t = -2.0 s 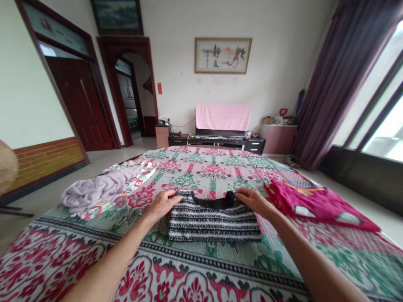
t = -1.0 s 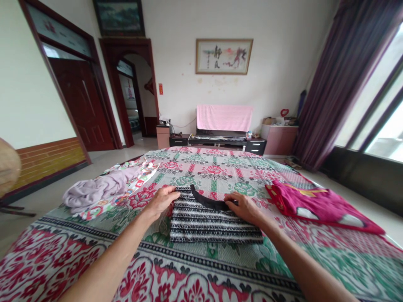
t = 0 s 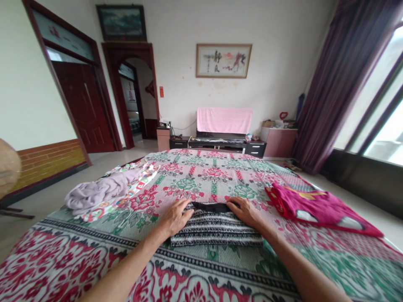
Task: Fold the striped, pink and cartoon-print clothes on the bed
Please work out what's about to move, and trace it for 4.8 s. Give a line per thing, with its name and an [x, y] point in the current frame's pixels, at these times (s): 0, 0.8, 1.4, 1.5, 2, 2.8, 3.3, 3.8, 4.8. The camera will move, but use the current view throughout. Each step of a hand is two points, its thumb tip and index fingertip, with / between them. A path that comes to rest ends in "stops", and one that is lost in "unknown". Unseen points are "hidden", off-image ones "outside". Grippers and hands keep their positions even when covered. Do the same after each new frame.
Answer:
black and white striped sweater: [215, 226] [213, 224] [211, 225] [210, 225] [212, 224] [214, 210] [213, 214] stops
left hand: [192, 210]/[192, 201] [182, 202]/[183, 198] [179, 204]/[178, 197] [179, 205]/[177, 202] [183, 214]/[170, 221] [185, 200]/[184, 203] [184, 212]/[185, 210] [185, 213]/[184, 212] [181, 207]/[178, 209]
right hand: [228, 203]/[226, 204] [245, 214]/[245, 205] [242, 216]/[244, 202] [242, 216]/[245, 206] [244, 217]/[244, 222] [246, 206]/[245, 208] [249, 213]/[244, 212] [247, 218]/[242, 210] [246, 212]/[245, 217]

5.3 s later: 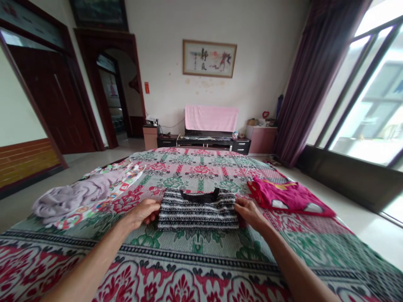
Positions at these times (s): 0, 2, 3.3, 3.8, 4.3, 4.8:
black and white striped sweater: [198, 211] [200, 212] [200, 213] [199, 212] [198, 211] [241, 197]
left hand: [163, 207]/[159, 211] [156, 223]/[152, 225] [165, 213]/[157, 222] [167, 215]/[158, 220] [166, 212]/[159, 216] [210, 194]/[204, 198]
right hand: [232, 205]/[231, 209] [236, 217]/[239, 222] [230, 211]/[242, 223] [229, 213]/[237, 220] [230, 206]/[235, 214] [277, 191]/[278, 197]

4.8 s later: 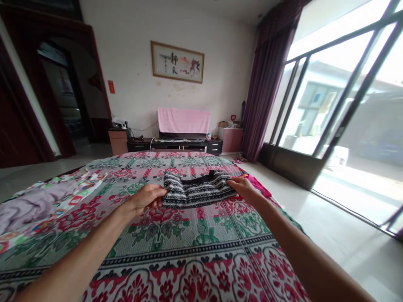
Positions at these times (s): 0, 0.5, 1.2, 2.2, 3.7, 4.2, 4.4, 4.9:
black and white striped sweater: [198, 191] [240, 172] [240, 184] stops
pale pink shirt: [28, 206] [28, 206] [28, 206] [28, 206] outside outside outside [58, 238]
left hand: [168, 192]/[163, 197] [219, 173]/[216, 178] [185, 200]/[187, 199] [104, 221]/[109, 220] [12, 224]/[17, 216] outside outside [104, 205]/[109, 204]
right hand: [226, 182]/[227, 187] [262, 168]/[262, 171] [231, 187]/[225, 185] [185, 203]/[180, 203] [186, 201]/[184, 200] stops

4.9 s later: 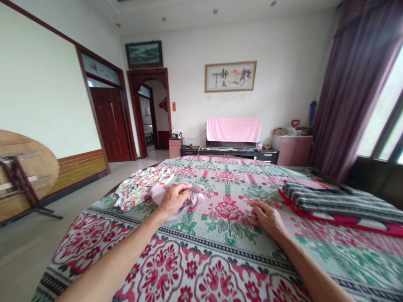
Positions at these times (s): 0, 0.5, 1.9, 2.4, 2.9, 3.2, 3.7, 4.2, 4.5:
pale pink shirt: [183, 200] [184, 204] [213, 220] [202, 211] [198, 213] [205, 199] [222, 195] [215, 220] [218, 223]
left hand: [189, 190]/[190, 191] [169, 199]/[169, 192] [199, 203]/[202, 196] [184, 191]/[184, 192] unknown
right hand: [255, 207]/[249, 206] [255, 207]/[249, 206] [239, 219]/[231, 218] [233, 215]/[227, 216] [229, 218]/[225, 219] [258, 185]/[251, 186] [293, 166]/[286, 164] [255, 201]/[250, 199] [255, 203]/[249, 203]

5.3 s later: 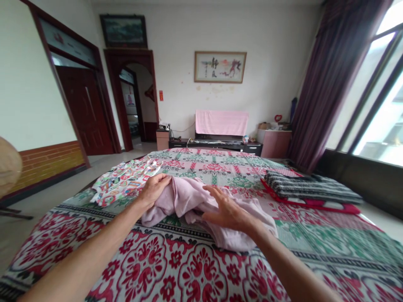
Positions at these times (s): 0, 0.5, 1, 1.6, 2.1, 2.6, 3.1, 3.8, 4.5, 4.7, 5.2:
pale pink shirt: [200, 207] [213, 213] [229, 207] [224, 213] [233, 206] [230, 196] [226, 177] [219, 155] [217, 187] [228, 196] [235, 225]
left hand: [172, 177]/[171, 180] [193, 185]/[193, 180] [199, 212]/[194, 210] [196, 215]/[202, 214] [186, 208]/[193, 210] [188, 212]/[196, 214] unknown
right hand: [208, 214]/[202, 188] [207, 193]/[207, 185] [246, 169]/[248, 170] [235, 181]/[239, 168] [202, 219]/[198, 211] [222, 161]/[224, 163] [230, 113]/[233, 115] [277, 102]/[278, 98] [272, 155]/[272, 153] unknown

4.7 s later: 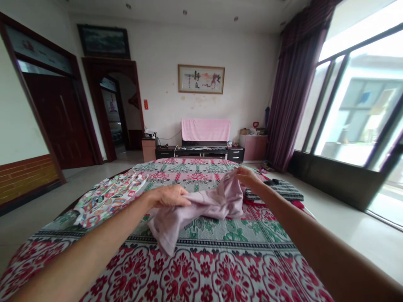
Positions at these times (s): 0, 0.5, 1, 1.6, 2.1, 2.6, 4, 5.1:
pale pink shirt: [198, 207] [209, 230] [209, 223] [205, 199] [214, 190] [200, 175] [184, 145] [188, 196]
left hand: [190, 209]/[192, 210] [172, 226]/[177, 226] [148, 225]/[157, 222] [172, 205]/[172, 208] [159, 187]/[163, 187] [143, 139]/[148, 134] [135, 123]/[136, 118] [136, 205]/[140, 203]

